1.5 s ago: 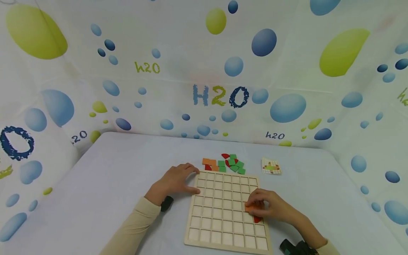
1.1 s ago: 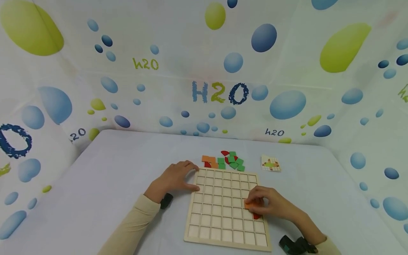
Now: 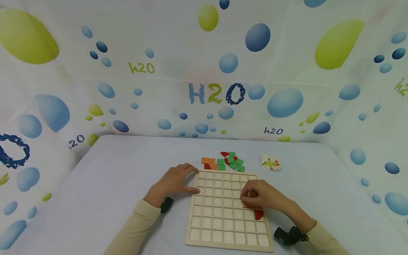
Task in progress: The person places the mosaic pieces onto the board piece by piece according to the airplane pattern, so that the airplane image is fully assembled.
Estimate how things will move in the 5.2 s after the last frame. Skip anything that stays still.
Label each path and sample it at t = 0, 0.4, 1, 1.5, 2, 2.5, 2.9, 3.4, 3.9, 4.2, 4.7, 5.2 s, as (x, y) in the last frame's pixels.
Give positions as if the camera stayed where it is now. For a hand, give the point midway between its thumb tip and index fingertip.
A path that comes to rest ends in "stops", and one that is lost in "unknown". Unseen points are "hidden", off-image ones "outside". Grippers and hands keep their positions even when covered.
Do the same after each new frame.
orange square tile: (214, 167) (214, 167) (214, 167) (214, 167) (214, 167) (214, 167) (214, 167) (214, 166) (214, 166) (215, 166) (220, 167) (226, 170)
right hand: (236, 200) (233, 195) (221, 186) (219, 178) (213, 172) (208, 169) (208, 168) (210, 166) (210, 164) (211, 163) (216, 164) (221, 167)

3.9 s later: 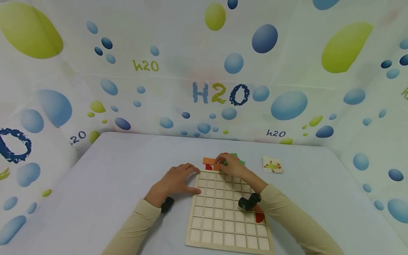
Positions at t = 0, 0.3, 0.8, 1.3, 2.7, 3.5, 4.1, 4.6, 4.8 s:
orange square tile: (216, 167) (217, 167) (222, 168) (227, 171) (242, 184) (247, 195) (249, 201) (250, 208) (250, 210)
right hand: (212, 164) (213, 164) (218, 165) (223, 168) (238, 179) (243, 190) (246, 196) (249, 204) (248, 206)

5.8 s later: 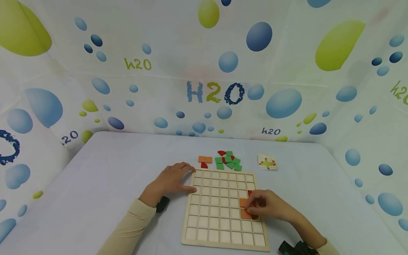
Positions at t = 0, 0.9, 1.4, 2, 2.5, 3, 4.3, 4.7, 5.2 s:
green square tile: (238, 168) (238, 168) (238, 168) (238, 168) (238, 168) (239, 171) (239, 171) (238, 177) (237, 186)
right hand: (242, 209) (241, 195) (242, 188) (241, 179) (239, 174) (237, 171) (236, 169) (235, 175) (234, 183)

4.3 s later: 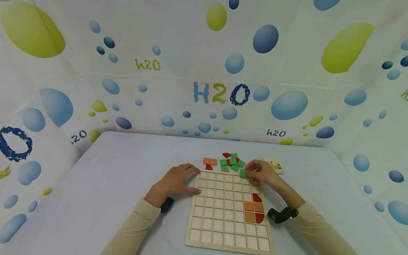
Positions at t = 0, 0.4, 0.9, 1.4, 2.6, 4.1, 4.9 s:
green square tile: (244, 173) (242, 179) (241, 188) (239, 196) (239, 201) stops
right hand: (240, 170) (239, 176) (238, 184) (237, 192) (237, 194) (238, 171) (238, 163)

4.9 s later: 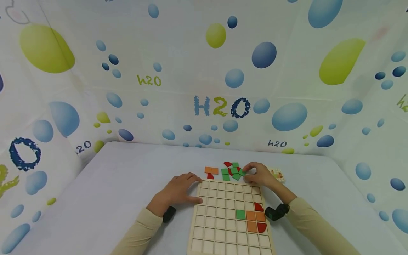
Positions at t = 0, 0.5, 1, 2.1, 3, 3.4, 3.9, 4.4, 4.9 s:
green square tile: (242, 172) (242, 172) (242, 175) (241, 185) (241, 198) (243, 202) (241, 209) (241, 215) (241, 223)
right hand: (239, 175) (238, 175) (238, 178) (238, 187) (239, 198) (241, 202) (240, 209) (240, 216) (240, 224)

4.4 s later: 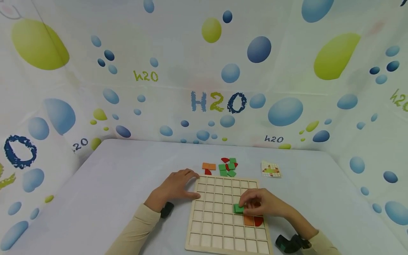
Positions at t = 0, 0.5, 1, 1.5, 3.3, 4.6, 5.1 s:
green square tile: (239, 208) (239, 216) (238, 220) (238, 220) (241, 223) stops
right hand: (238, 209) (238, 217) (236, 221) (235, 216) (233, 179) (229, 174) (229, 177)

